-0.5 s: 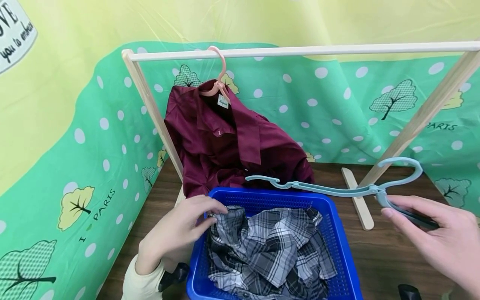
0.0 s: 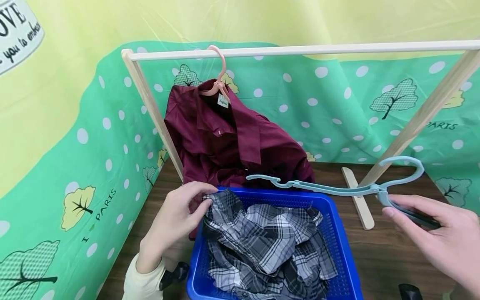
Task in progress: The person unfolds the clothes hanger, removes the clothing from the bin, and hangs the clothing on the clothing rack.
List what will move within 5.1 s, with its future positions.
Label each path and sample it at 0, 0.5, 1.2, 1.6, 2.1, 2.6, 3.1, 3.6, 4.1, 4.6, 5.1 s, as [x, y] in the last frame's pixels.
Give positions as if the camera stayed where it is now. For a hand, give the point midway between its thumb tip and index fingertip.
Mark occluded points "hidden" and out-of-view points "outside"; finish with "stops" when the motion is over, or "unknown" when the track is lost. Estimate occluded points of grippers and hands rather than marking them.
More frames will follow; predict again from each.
light blue plastic hanger: [380, 191] [377, 191] [377, 202] [347, 223] [349, 201] [355, 199] [337, 238] [328, 224] [345, 206] [341, 211] [314, 223]
left hand: [220, 197] [226, 225] [218, 194] [217, 191] [232, 200] [217, 193] [210, 197] [212, 198] [220, 201] [225, 201] [249, 218]
right hand: [395, 203] [392, 204] [390, 216] [370, 231] [370, 215] [376, 213] [360, 248] [358, 237] [372, 219] [367, 223] [335, 238]

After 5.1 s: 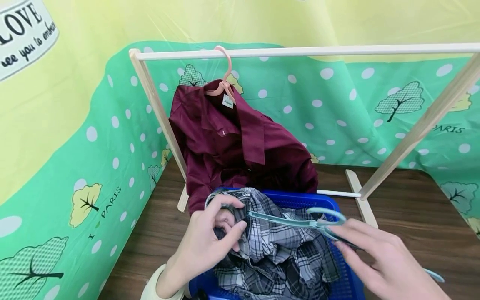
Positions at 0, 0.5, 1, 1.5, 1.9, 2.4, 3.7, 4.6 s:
light blue plastic hanger: [317, 224] [283, 247] [287, 228] [283, 237] [280, 245] [266, 217] [237, 194] [234, 193]
left hand: [253, 218] [281, 250] [271, 226] [278, 232] [284, 240] [271, 221] [244, 202] [240, 200]
right hand: [339, 240] [308, 249] [321, 245] [312, 244] [312, 242] [329, 228] [279, 296] [321, 249]

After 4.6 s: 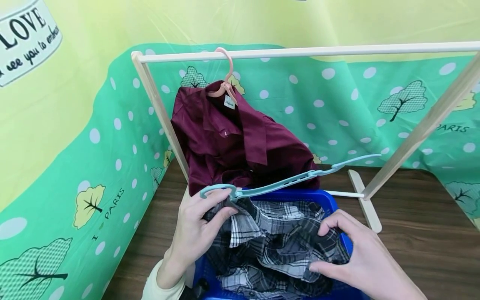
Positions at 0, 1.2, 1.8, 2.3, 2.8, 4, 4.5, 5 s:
light blue plastic hanger: [236, 193] [236, 197] [236, 196] [238, 198] [237, 196] [230, 194] [235, 197] [242, 202]
right hand: [323, 250] [360, 209] [363, 209] [388, 201] [390, 205] [374, 212] [366, 212] [363, 208]

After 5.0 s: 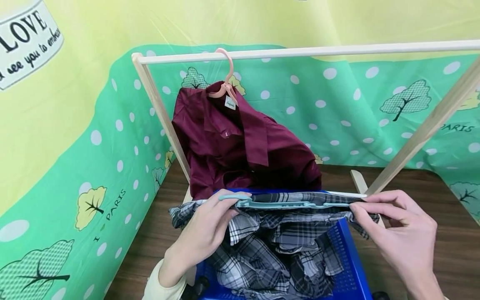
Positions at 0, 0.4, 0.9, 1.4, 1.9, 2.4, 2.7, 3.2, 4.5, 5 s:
right hand: [365, 210] [360, 205] [357, 214] [369, 197] [370, 205] [374, 210] [371, 204] [374, 208] [359, 202] [366, 206]

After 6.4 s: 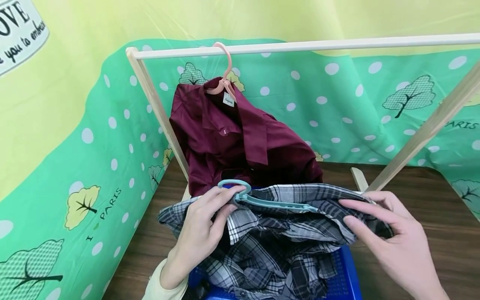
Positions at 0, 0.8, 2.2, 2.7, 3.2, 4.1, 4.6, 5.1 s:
light blue plastic hanger: [241, 197] [250, 206] [258, 218] [258, 216] [259, 218] [258, 216] stops
gray plaid shirt: [276, 237] [274, 243] [273, 247] [274, 248] [274, 249] [276, 249] [274, 249] [271, 251]
left hand: [247, 198] [253, 206] [259, 220] [261, 218] [261, 219] [261, 219] [258, 211] [261, 216]
right hand: [353, 212] [339, 227] [345, 222] [345, 214] [335, 217] [348, 206] [337, 238] [324, 235]

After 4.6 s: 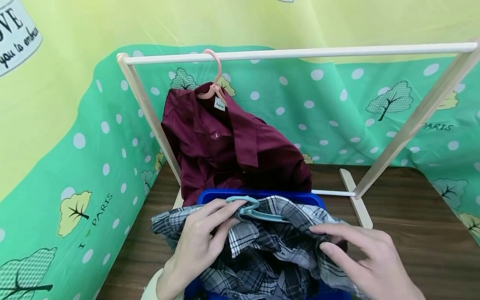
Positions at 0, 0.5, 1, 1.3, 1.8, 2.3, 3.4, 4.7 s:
light blue plastic hanger: [247, 211] [249, 214] [252, 215] [256, 207] [265, 197] [279, 186] [279, 190] [294, 198]
left hand: [248, 212] [252, 217] [253, 217] [250, 212] [242, 207] [203, 196] [200, 198] [214, 201]
right hand: [324, 235] [311, 233] [311, 225] [319, 222] [328, 215] [342, 206] [345, 205] [335, 211]

